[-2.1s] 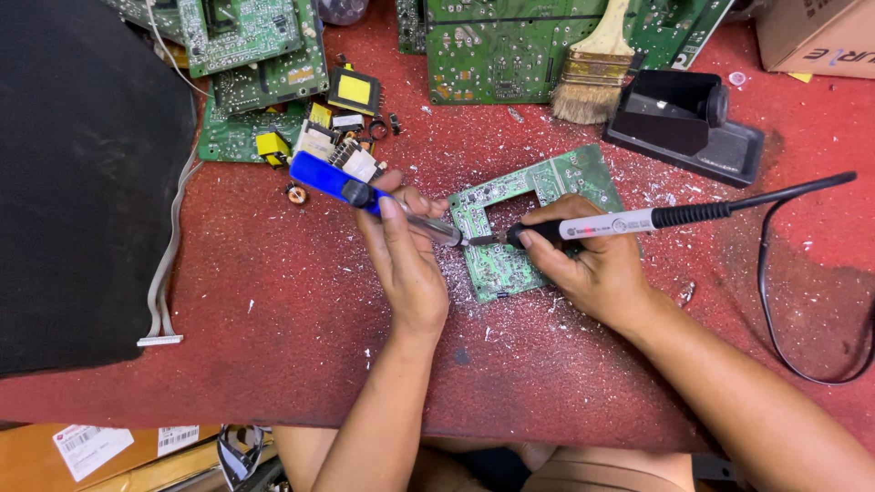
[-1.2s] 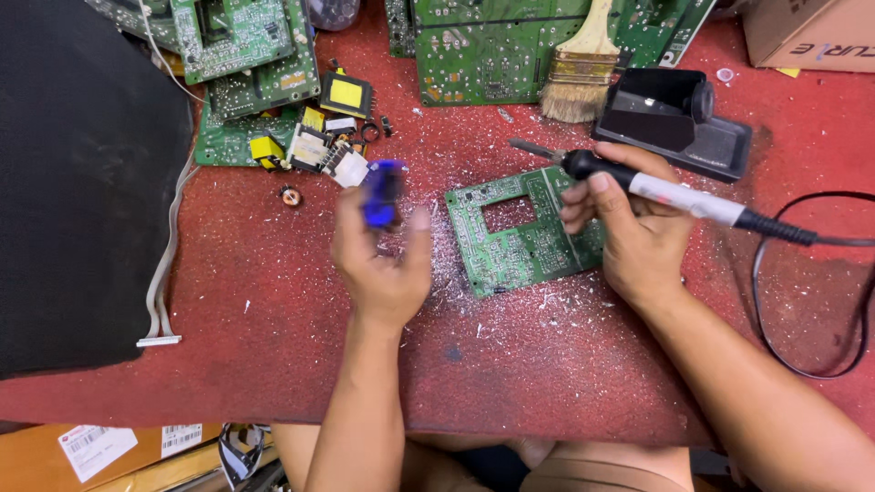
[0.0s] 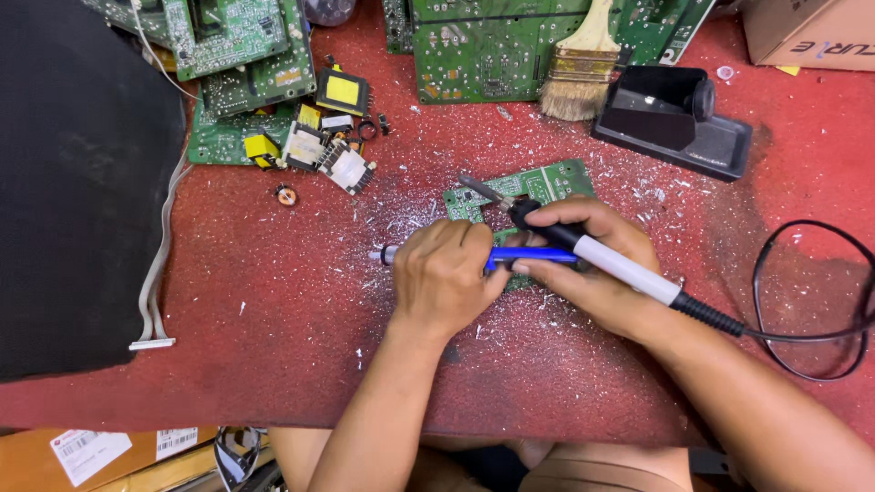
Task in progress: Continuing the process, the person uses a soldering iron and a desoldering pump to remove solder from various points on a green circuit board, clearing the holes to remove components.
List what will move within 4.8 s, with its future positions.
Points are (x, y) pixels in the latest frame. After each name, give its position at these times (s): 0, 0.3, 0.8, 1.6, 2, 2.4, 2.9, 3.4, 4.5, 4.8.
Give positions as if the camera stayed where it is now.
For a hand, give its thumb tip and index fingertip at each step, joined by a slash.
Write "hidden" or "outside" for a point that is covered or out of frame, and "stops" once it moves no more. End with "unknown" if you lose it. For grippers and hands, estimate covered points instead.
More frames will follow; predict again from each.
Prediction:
white and black soldering iron: (602, 256) (627, 203) (545, 255) (685, 166) (697, 175) (666, 203) (638, 214) (640, 220) (666, 206) (652, 201)
blue desoldering pump: (476, 256) (409, 236) (354, 212) (400, 159) (429, 155) (496, 216) (506, 232) (517, 235) (419, 131) (404, 141)
green circuit board with rectangular cutout: (522, 219) (522, 219) (532, 230) (565, 210) stops
left hand: (501, 248)/(480, 250) (442, 208)/(412, 239) (336, 206)/(385, 215) (380, 141)/(422, 140) (469, 155)/(460, 147) (509, 231)/(492, 214) (524, 218)/(510, 227) (550, 244)/(531, 231) (441, 147)/(450, 114) (397, 135)/(431, 121)
right hand: (521, 265)/(534, 221) (570, 197)/(564, 164) (513, 303)/(504, 212) (643, 163)/(611, 165) (635, 172)/(621, 152) (608, 200)/(605, 162) (569, 236)/(581, 184) (568, 239)/(589, 187) (616, 202)/(593, 184) (585, 203)/(580, 196)

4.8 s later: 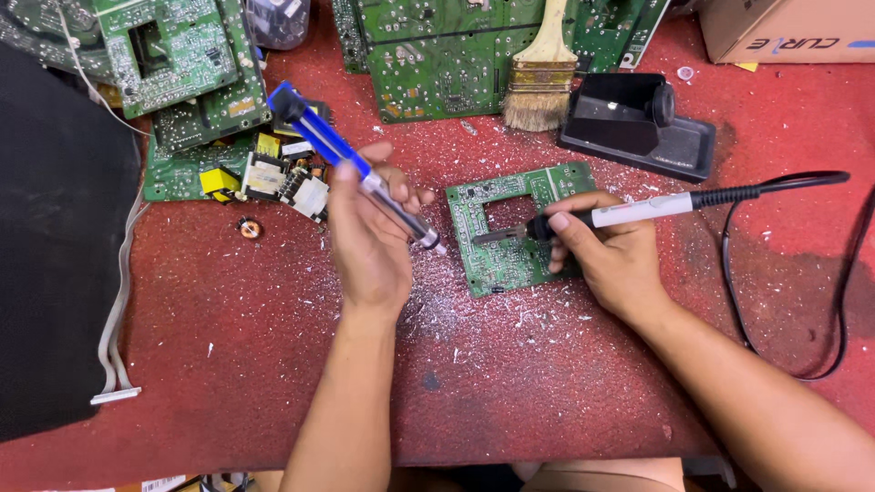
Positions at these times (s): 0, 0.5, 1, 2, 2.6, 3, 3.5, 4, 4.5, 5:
white and black soldering iron: (615, 215) (635, 202) (825, 109) (767, 91) (767, 91) (767, 91) (767, 93) (802, 131) (645, 228) (625, 229)
blue desoldering pump: (358, 169) (360, 182) (421, 165) (507, 254) (507, 246) (474, 220) (365, 183) (395, 154) (483, 243) (501, 249)
left hand: (348, 165)/(386, 145) (326, 170)/(382, 167) (442, 187)/(439, 166) (512, 240)/(496, 247) (558, 260)/(505, 247) (482, 225)/(476, 246) (321, 166)/(395, 192) (424, 180)/(428, 164) (502, 249)/(476, 237) (556, 266)/(505, 249)
right hand: (553, 216)/(548, 208) (570, 201)/(573, 191) (785, 77)/(778, 100) (544, 254)/(578, 241) (555, 255)/(568, 238) (660, 209)/(615, 186) (727, 74)/(727, 98) (778, 109)/(775, 86) (573, 256)/(596, 213) (551, 248)/(588, 210)

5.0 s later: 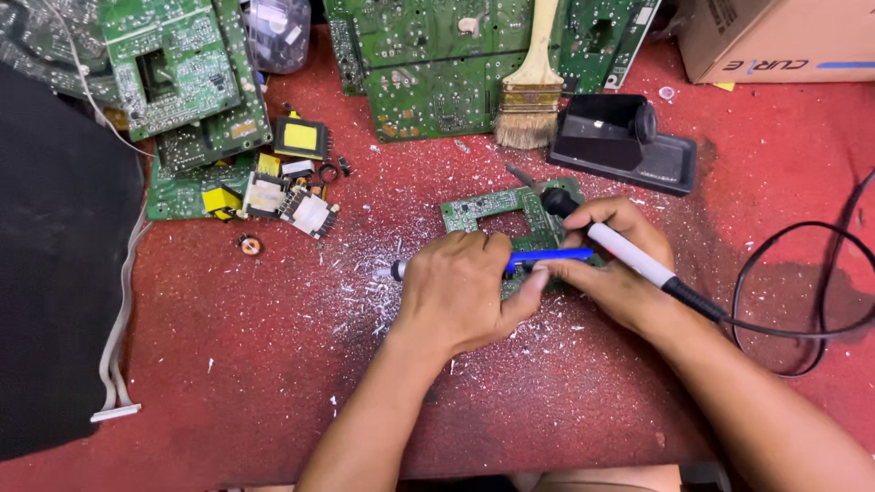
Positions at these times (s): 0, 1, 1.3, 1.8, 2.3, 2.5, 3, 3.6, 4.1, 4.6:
white and black soldering iron: (611, 242) (613, 225) (597, 230) (594, 230) (586, 237) (580, 237) (580, 244) (584, 238) (585, 237) (622, 206)
blue desoldering pump: (495, 262) (356, 202) (358, 202) (359, 203) (361, 202) (361, 202) (366, 201) (365, 201) (369, 202) (442, 197)
left hand: (547, 278)/(499, 262) (310, 184)/(373, 194) (319, 185)/(377, 196) (321, 185)/(377, 198) (324, 183)/(382, 199) (326, 184)/(384, 199) (330, 186)/(388, 195) (327, 188)/(377, 177) (330, 190)/(383, 182) (459, 211)/(472, 189)
right hand: (543, 260)/(577, 224) (602, 210)/(560, 212) (563, 222)/(550, 222) (562, 222)/(547, 224) (540, 232)/(533, 229) (530, 234)/(525, 231) (523, 240)/(521, 233) (536, 239)/(530, 232) (539, 233)/(535, 225) (600, 189)/(582, 192)

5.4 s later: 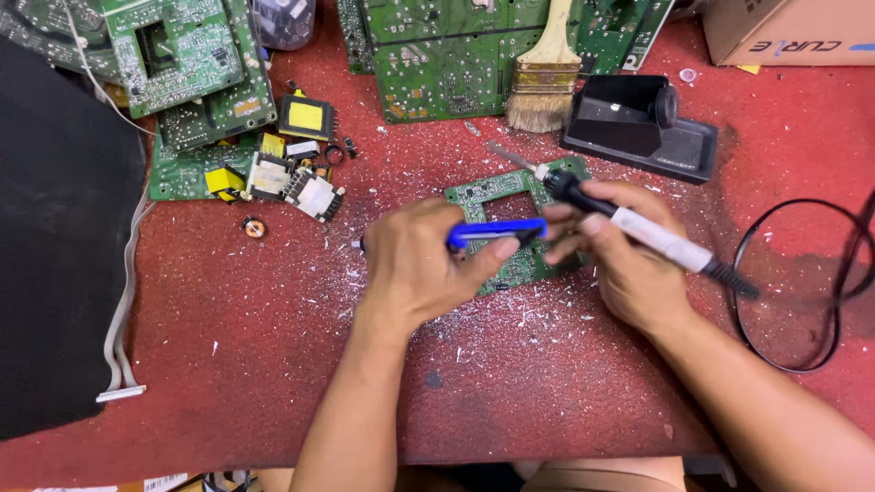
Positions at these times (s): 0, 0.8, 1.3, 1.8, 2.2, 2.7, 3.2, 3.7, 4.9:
white and black soldering iron: (633, 225) (596, 257) (725, 184) (651, 171) (698, 149) (769, 127) (682, 149) (635, 153) (610, 185)
blue desoldering pump: (458, 235) (489, 257) (419, 203) (372, 189) (375, 190) (369, 190) (336, 183) (362, 192) (345, 180)
green circuit board with rectangular cutout: (526, 223) (526, 223) (526, 223) (526, 223) (526, 223) (526, 223) (526, 223) (526, 223) (525, 241)
left hand: (513, 245)/(453, 255) (546, 246)/(508, 260) (405, 211)/(425, 237) (333, 165)/(391, 196) (329, 167)/(394, 181) (316, 170)/(377, 192) (284, 173)/(349, 170) (363, 157)/(378, 161) (372, 154)/(376, 159)
right hand: (590, 218)/(588, 182) (535, 264)/(553, 217) (666, 179)/(679, 139) (616, 168)/(596, 181) (663, 140)/(641, 151) (727, 108)/(716, 117) (631, 146)/(628, 133) (598, 156)/(598, 134) (574, 196)/(562, 183)

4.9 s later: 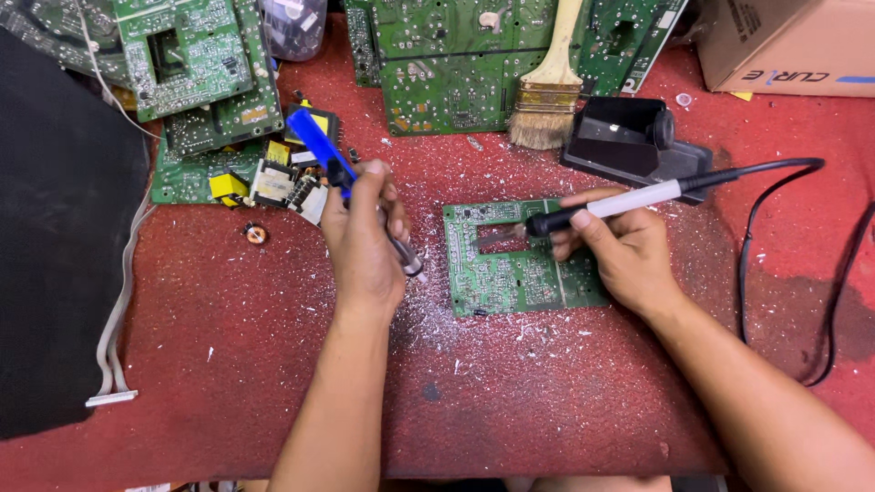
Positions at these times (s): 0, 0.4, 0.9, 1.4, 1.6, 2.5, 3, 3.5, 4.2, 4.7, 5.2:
white and black soldering iron: (611, 205) (559, 272) (646, 236) (723, 183) (727, 185) (562, 280) (689, 195) (774, 170) (753, 166) (616, 213) (575, 255)
blue desoldering pump: (353, 191) (385, 191) (360, 186) (380, 188) (383, 188) (361, 181) (419, 203) (448, 217) (441, 215) (426, 208) (422, 199)
green circuit board with rectangular cutout: (526, 257) (517, 258) (553, 205) (617, 155) (619, 155) (515, 251) (517, 255) (520, 256) (518, 260) stops
left hand: (380, 166)/(384, 171) (401, 182)/(393, 193) (380, 169)/(373, 188) (401, 175)/(387, 199) (405, 179)/(391, 199) (381, 171)/(373, 186) (437, 215)/(421, 199) (465, 229)/(450, 187) (436, 236)/(438, 192) (417, 231)/(420, 210) (412, 223)/(416, 192)
right hand: (576, 214)/(563, 201) (522, 306)/(513, 248) (593, 251)/(603, 200) (689, 170)/(698, 146) (690, 169)/(701, 145) (518, 307)/(528, 245) (667, 178)/(653, 148) (767, 144)/(697, 174) (739, 142)/(689, 160) (590, 202)/(570, 195) (531, 260)/(533, 235)

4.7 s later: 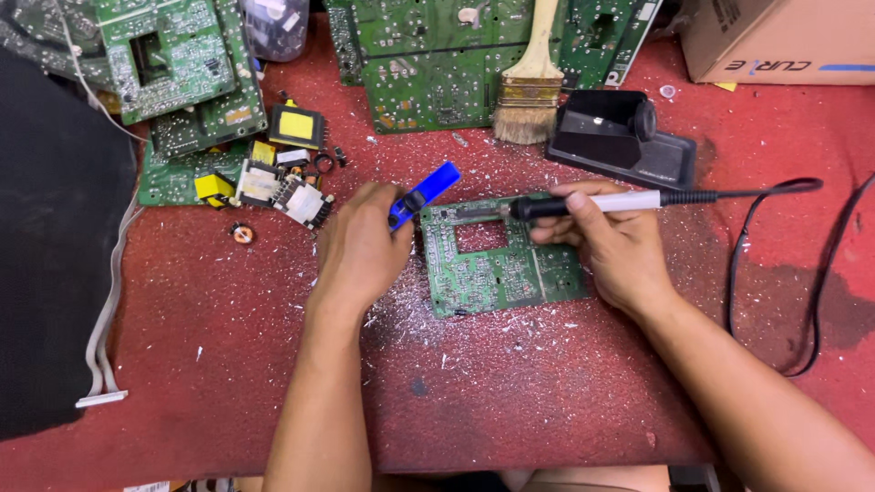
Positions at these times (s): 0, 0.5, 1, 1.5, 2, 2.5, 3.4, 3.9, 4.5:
white and black soldering iron: (599, 204) (559, 246) (565, 265) (586, 270) (593, 253) (604, 254) (606, 227) (633, 203) (644, 197)
left hand: (403, 227)/(406, 206) (397, 219)/(401, 188) stops
right hand: (573, 193)/(554, 188) (516, 253)/(517, 228) (526, 270)/(521, 251) (542, 272)/(537, 264) (548, 254)/(542, 241) (557, 252)/(551, 243) (568, 230)/(561, 237) (597, 206)/(593, 213) (606, 204)/(602, 209)

